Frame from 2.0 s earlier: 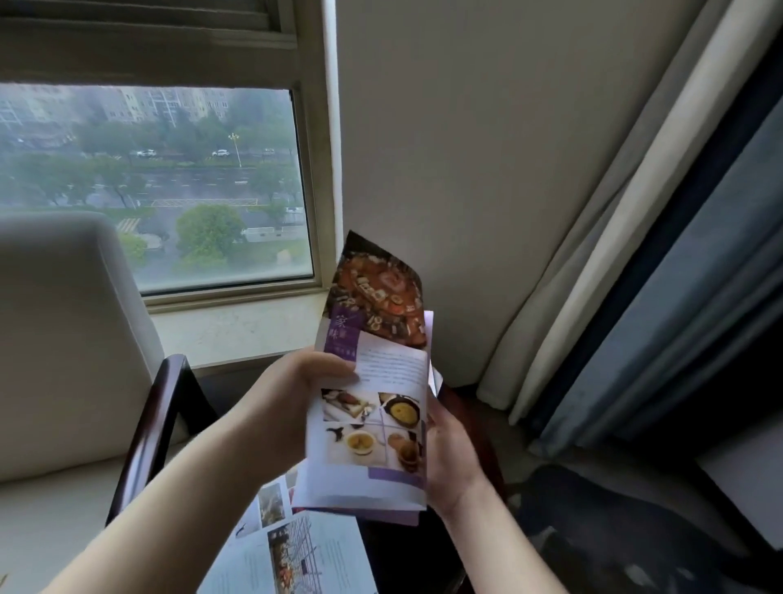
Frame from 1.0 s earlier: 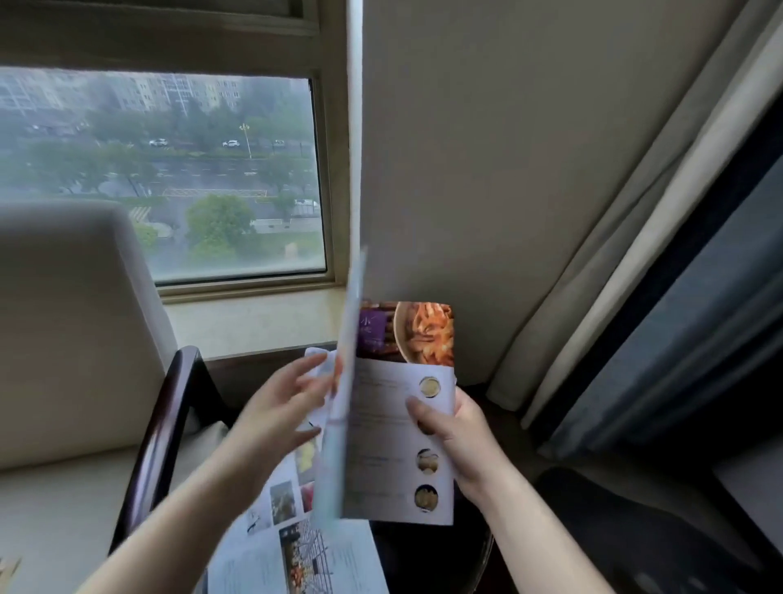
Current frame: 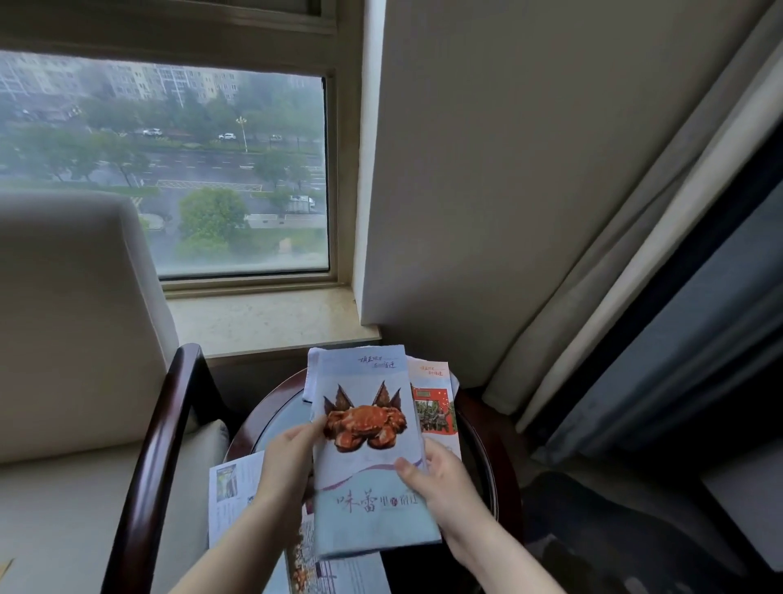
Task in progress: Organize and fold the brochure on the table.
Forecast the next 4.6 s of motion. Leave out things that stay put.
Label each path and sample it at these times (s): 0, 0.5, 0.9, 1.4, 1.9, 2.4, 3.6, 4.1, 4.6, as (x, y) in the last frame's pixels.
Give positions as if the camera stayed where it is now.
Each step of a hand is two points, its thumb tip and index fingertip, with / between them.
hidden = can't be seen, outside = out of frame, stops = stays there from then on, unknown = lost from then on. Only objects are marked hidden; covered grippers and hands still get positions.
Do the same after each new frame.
food brochure with crab cover: (371, 449) (402, 403) (435, 408) (438, 409) (433, 405) (411, 411) stops
scenic travel brochure with photos: (312, 570) (312, 570) (312, 570) (312, 570) (312, 570) (312, 570) (214, 575) (141, 562) outside
left hand: (329, 415)/(341, 434) (364, 398)/(370, 412) (415, 432)/(415, 418) (409, 428)/(403, 408) (411, 424)/(402, 402) (275, 490)/(264, 462) (211, 424)/(218, 438) (93, 413)/(92, 412) (126, 464)/(152, 451)
right hand: (394, 465)/(387, 451) (431, 450)/(423, 436) (453, 435)/(457, 406) (438, 436)/(448, 401) (437, 419)/(448, 384) (336, 534)/(322, 487) (323, 546)/(333, 478) (304, 538)/(313, 517) (322, 485)/(307, 494)

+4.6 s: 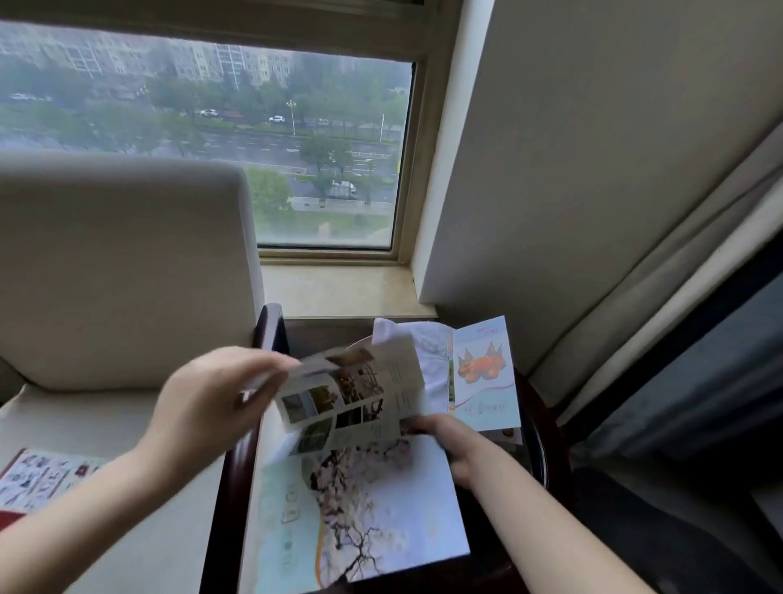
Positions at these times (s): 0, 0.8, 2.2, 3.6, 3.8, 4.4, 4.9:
scenic travel brochure with photos: (355, 453) (376, 440) (377, 382) (362, 361) (353, 367) (382, 354) (394, 365)
left hand: (282, 372)/(293, 369) (337, 392)/(333, 375) (300, 368)/(310, 355) (323, 335)/(344, 339) (300, 337)/(329, 342) (324, 337)/(335, 342) (379, 355)/(383, 338)
right hand: (401, 427)/(387, 434) (473, 377)/(444, 414) (447, 388)/(439, 369) (452, 347)/(464, 348) (443, 370)/(423, 398) (440, 336)/(436, 339) (401, 368)/(396, 352)

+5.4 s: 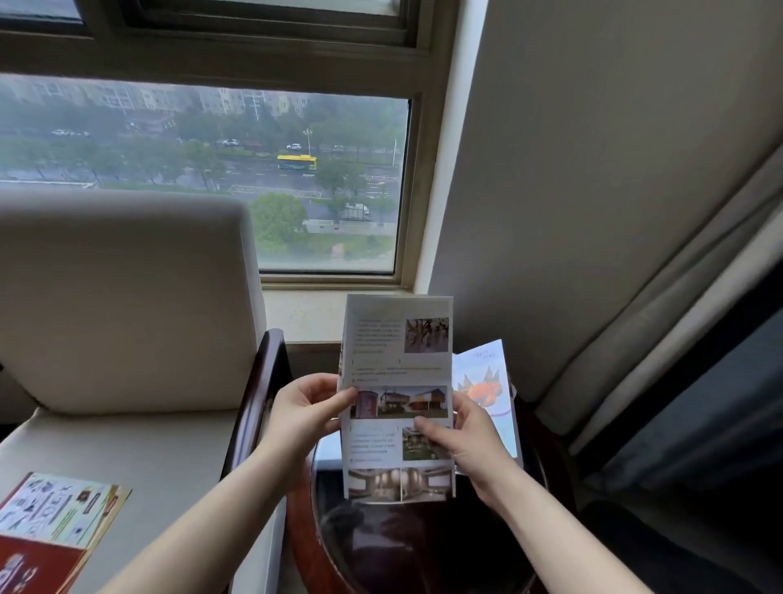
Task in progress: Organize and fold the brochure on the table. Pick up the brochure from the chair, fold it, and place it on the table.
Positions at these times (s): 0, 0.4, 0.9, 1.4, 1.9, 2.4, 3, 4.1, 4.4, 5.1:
scenic travel brochure with photos: (399, 398) (390, 413) (398, 378) (399, 422) (372, 448) (457, 378) (486, 421) (480, 410) stops
left hand: (358, 389)/(359, 386) (366, 377)/(365, 366) (369, 398)/(373, 407) (370, 412)/(369, 428) (325, 377)/(337, 399) (431, 416)/(432, 414) (464, 438)/(468, 403) (453, 335)/(441, 318) (478, 91)/(449, 107) unknown
right hand: (412, 425)/(417, 400) (388, 445)/(415, 392) (423, 401)/(419, 396) (423, 426)/(420, 414) (405, 476)/(397, 464) (482, 404)/(488, 390) (497, 449)/(500, 412) (533, 356)/(533, 331) (566, 77)/(556, 69) unknown

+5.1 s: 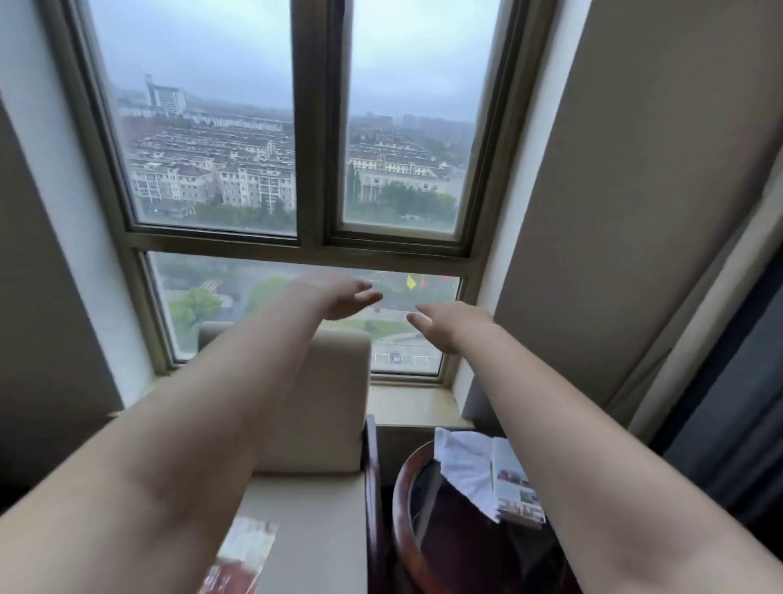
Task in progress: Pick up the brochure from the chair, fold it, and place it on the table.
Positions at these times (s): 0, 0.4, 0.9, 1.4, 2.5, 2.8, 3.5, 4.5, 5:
red and white safety leaflet: (239, 561) (239, 561) (239, 561) (239, 561) (244, 540) (238, 514) (259, 502) (276, 489) (359, 401)
left hand: (379, 293)/(368, 284) (214, 360)/(211, 343) (138, 511)/(142, 496) (187, 556)/(190, 535) (205, 572)/(208, 566) (202, 558)/(157, 533) (211, 556)/(219, 544) (242, 531)/(246, 524) (319, 426)/(323, 416)
right hand: (410, 311)/(418, 305) (254, 371)/(276, 357) (189, 504)/(214, 474) (227, 557)/(244, 530) (215, 586)/(211, 585) (238, 560)/(221, 553) (264, 564)/(260, 557) (262, 535)/(260, 528) (353, 446)/(347, 437)

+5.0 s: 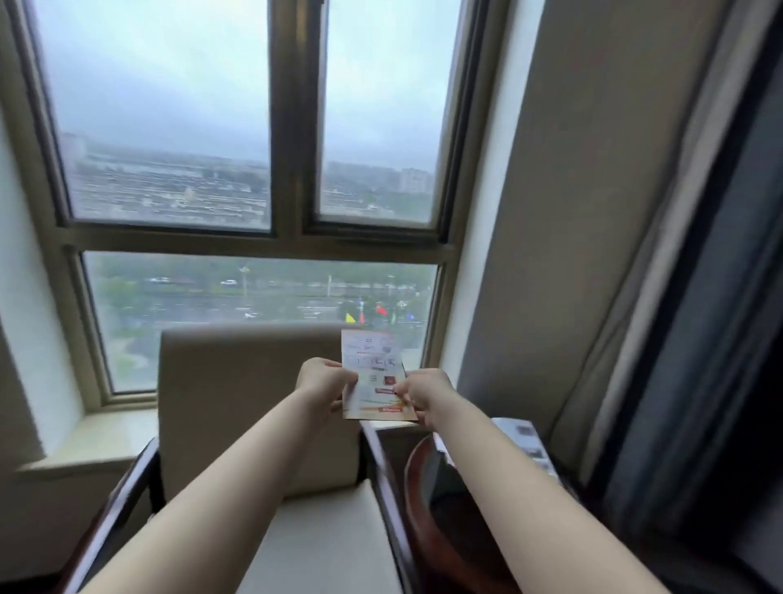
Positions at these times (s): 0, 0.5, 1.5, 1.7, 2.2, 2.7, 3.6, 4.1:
scenic travel brochure with photos: (526, 446) (526, 446) (526, 446) (526, 446) (526, 446) (536, 439) (659, 286) outside
red and white safety leaflet: (374, 375) (581, 186) (583, 384) (558, 418) (528, 444) (527, 448) (649, 284) outside
stack of folded brochures: hidden (535, 490) (535, 490) (535, 490) (535, 490) (529, 491) (647, 318) outside
left hand: (355, 384)/(357, 372) (541, 230)/(541, 220) (557, 405)/(559, 397) (537, 433)/(531, 422) (510, 459)/(502, 447) (519, 456)/(507, 464) (623, 295)/(605, 301) (753, 204)/(752, 203)
right hand: (397, 400)/(390, 389) (584, 240)/(578, 232) (589, 403)/(585, 392) (564, 436)/(558, 424) (535, 457)/(531, 448) (523, 466)/(534, 468) (636, 306)/(638, 310) outside

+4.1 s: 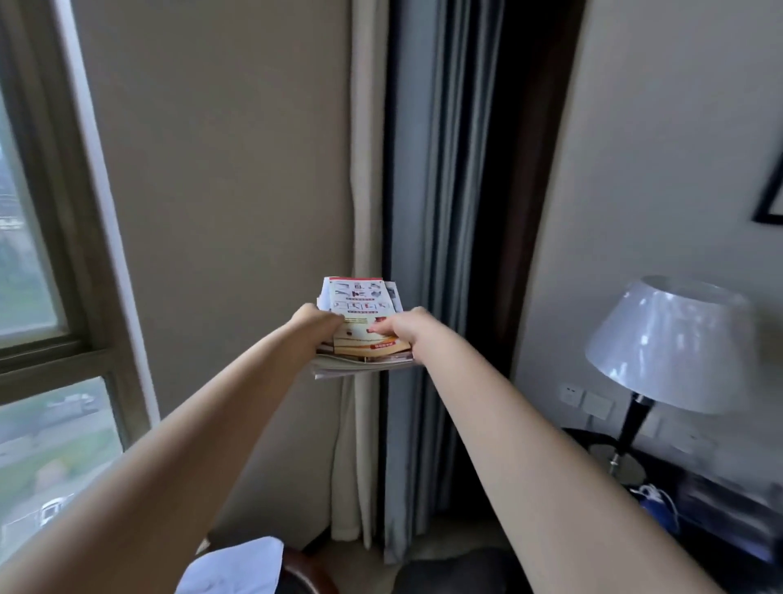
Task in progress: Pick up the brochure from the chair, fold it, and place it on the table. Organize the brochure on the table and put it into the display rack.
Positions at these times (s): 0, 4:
red and white safety leaflet: (362, 318) outside
stack of folded brochures: (363, 364) outside
left hand: (341, 320)/(335, 323) outside
right hand: (367, 333)/(381, 322) outside

